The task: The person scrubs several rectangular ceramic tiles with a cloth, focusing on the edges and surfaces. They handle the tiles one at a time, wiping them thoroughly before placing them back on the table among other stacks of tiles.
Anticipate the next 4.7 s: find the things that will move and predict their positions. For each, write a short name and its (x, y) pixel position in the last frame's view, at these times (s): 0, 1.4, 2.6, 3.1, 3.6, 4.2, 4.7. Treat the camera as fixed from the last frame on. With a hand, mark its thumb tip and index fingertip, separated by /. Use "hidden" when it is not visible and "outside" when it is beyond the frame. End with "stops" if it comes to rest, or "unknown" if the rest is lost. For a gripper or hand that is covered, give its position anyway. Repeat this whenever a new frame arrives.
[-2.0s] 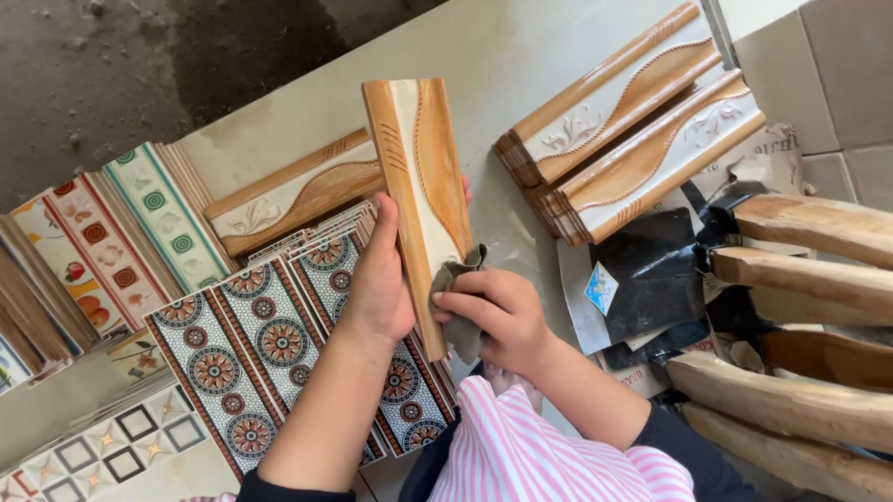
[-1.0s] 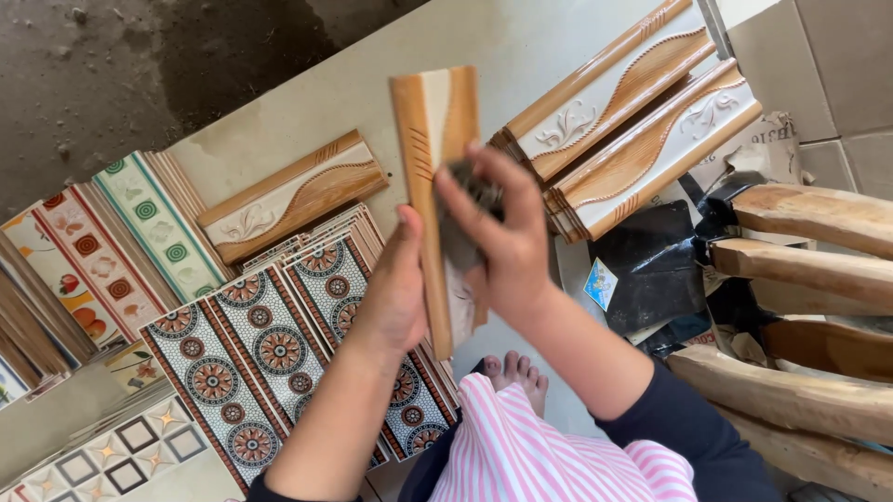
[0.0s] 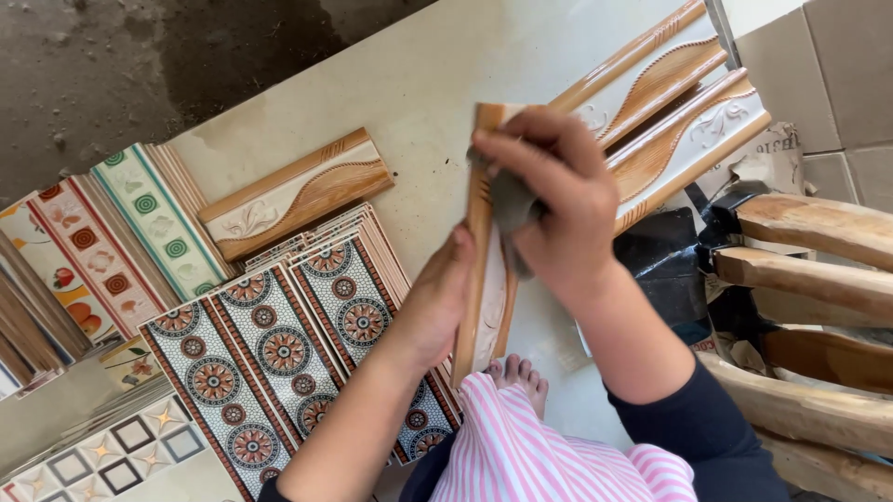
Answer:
grey cloth: (513, 202) (477, 251) (474, 312) (427, 215) (442, 372) (525, 197) (501, 264)
tan and white wave-pattern tile: (491, 244) (431, 211) (378, 207) (427, 222) (417, 201) (433, 225) (432, 207)
left hand: (450, 234)/(481, 218) (399, 188)/(469, 172) (320, 190)/(380, 150) (398, 208)/(445, 182) (388, 189)/(429, 152) (359, 197)/(406, 186) (406, 190)/(327, 133)
right hand: (490, 157)/(475, 136) (444, 243)/(434, 216) (456, 283)/(449, 273) (462, 214)/(423, 131) (430, 302)/(426, 183) (537, 142)/(494, 146) (447, 269)/(465, 275)

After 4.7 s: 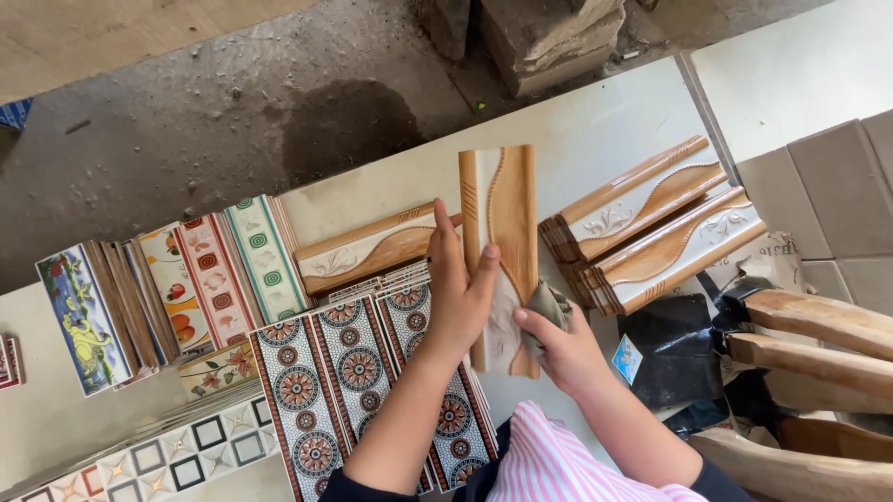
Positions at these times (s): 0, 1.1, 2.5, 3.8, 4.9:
grey cloth: (547, 310) (484, 316) (468, 375) (495, 275) (535, 352)
tan and white wave-pattern tile: (501, 258) (486, 298) (421, 265) (443, 257) (261, 213)
left hand: (491, 241)/(435, 199) (452, 274)/(506, 255) (380, 232)/(435, 204) (415, 236)/(475, 208) (247, 197)/(249, 174)
right hand: (504, 309)/(517, 316) (483, 333)/(466, 287) (490, 387)/(455, 382) (527, 307)/(482, 245) (555, 354)/(509, 336)

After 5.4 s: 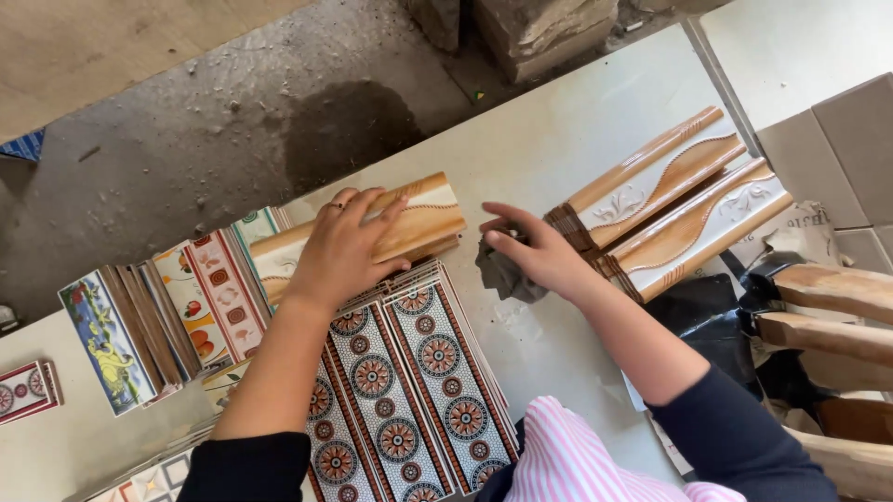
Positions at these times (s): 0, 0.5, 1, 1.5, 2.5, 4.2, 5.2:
grey cloth: (507, 268) (462, 264) (470, 269) (470, 269) (585, 222) (551, 278) (743, 224)
tan and white wave-pattern tile: (359, 237) (371, 237) (374, 246) (372, 246) (383, 255) stops
tan and white wave-pattern tile: (656, 176) (656, 176) (656, 176) (656, 176) (656, 176) (561, 275) (523, 248)
left hand: (407, 266)/(405, 203) (401, 275)/(413, 216) (391, 279)/(384, 223) (377, 268)/(377, 222) (520, 295)/(520, 269) (561, 294)/(560, 232) (514, 271)/(565, 238)
right hand: (489, 237)/(483, 209) (439, 223)/(440, 231) (448, 240)/(465, 258) (443, 231)/(467, 256) (589, 259)/(589, 198) (552, 323)/(552, 287) (807, 227)/(800, 199)

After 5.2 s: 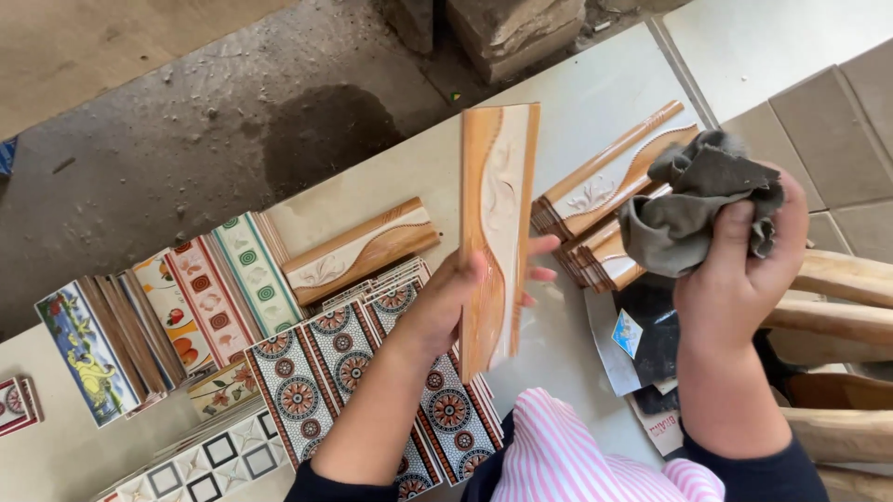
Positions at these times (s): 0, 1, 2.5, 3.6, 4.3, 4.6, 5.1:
grey cloth: (694, 202) (541, 233) (541, 339) (519, 239) (585, 167) (545, 204) (482, 247)
tan and white wave-pattern tile: (495, 237) (525, 279) (521, 303) (508, 259) (523, 296) (507, 267) (482, 240)
left hand: (481, 255)/(532, 224) (482, 256)/(540, 258) (518, 278)/(536, 262) (478, 237)/(528, 239) (508, 266)/(558, 300) (490, 252)/(524, 253) (459, 223)/(527, 230)
right hand: (748, 202)/(743, 177) (521, 258)/(517, 242) (524, 342)/(520, 332) (487, 334)/(501, 240) (587, 149)/(585, 163) (516, 262)/(535, 200) (449, 375)/(472, 257)

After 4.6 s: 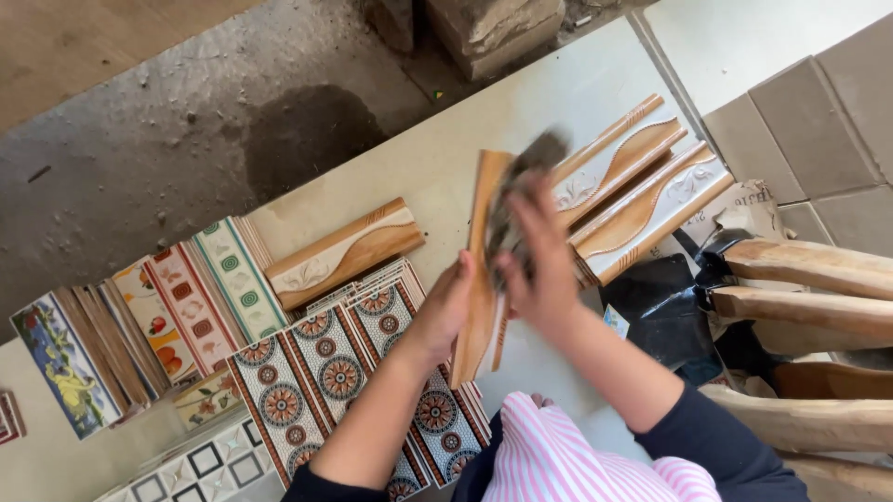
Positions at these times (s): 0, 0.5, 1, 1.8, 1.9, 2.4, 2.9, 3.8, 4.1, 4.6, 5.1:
grey cloth: (519, 202) (458, 246) (509, 200) (447, 306) (439, 316) (461, 241) (482, 342) (552, 243) (579, 342) (546, 336) (497, 353)
tan and white wave-pattern tile: (488, 265) (459, 239) (496, 284) (422, 231) (403, 222) (463, 260) (394, 232) (519, 290) (568, 305) (540, 291) (421, 243)
left hand: (466, 251)/(503, 250) (432, 223)/(503, 228) (475, 265)/(518, 268) (391, 236)/(455, 209) (365, 229)/(438, 198) (440, 253)/(488, 232) (343, 224)/(398, 186) (499, 287)/(516, 263) (564, 309)/(568, 288) (526, 296)/(528, 282) (417, 230)/(428, 214)
right hand: (492, 261)/(509, 198) (429, 376)/(449, 256) (499, 218)/(514, 157) (440, 368)/(438, 318) (445, 393)/(429, 347) (451, 294)/(443, 227) (516, 343)/(490, 338) (546, 245)/(529, 238) (630, 230)/(597, 230) (587, 248)/(567, 241) (500, 327)/(484, 336)

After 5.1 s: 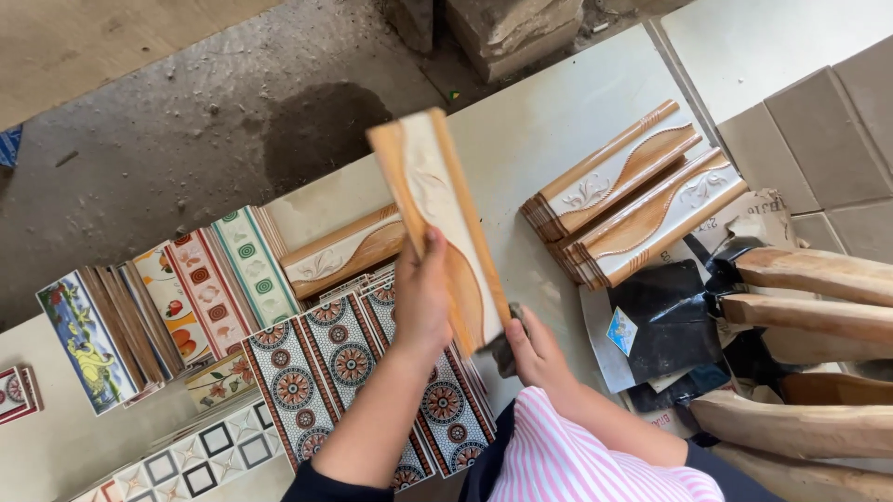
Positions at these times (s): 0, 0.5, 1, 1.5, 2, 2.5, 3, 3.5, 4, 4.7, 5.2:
grey cloth: (507, 346) (485, 270) (530, 204) (659, 177) (499, 277) (593, 229) (584, 246) (534, 275) (538, 270) (568, 242) (593, 221)
tan and white wave-pattern tile: (440, 231) (482, 236) (539, 302) (517, 266) (501, 269) (537, 272) (528, 269) (522, 267) (518, 280) (525, 290) (528, 294)
left hand: (437, 217)/(447, 205) (434, 234)/(486, 211) (522, 289)/(532, 253) (484, 248)/(514, 226) (470, 267)/(496, 236) (506, 271)/(527, 226) (496, 276)/(514, 228) (486, 272)/(504, 233) (489, 274)/(505, 232) (516, 278)/(529, 242) (512, 283)/(526, 256)
right hand: (511, 320)/(494, 329) (462, 382)/(466, 288) (540, 201)/(532, 182) (668, 166)/(703, 144) (488, 308)/(483, 258) (583, 240)/(580, 226) (574, 234)/(574, 226) (521, 266)/(528, 254) (519, 264)/(535, 259) (566, 238)/(556, 232) (582, 213)/(582, 207)

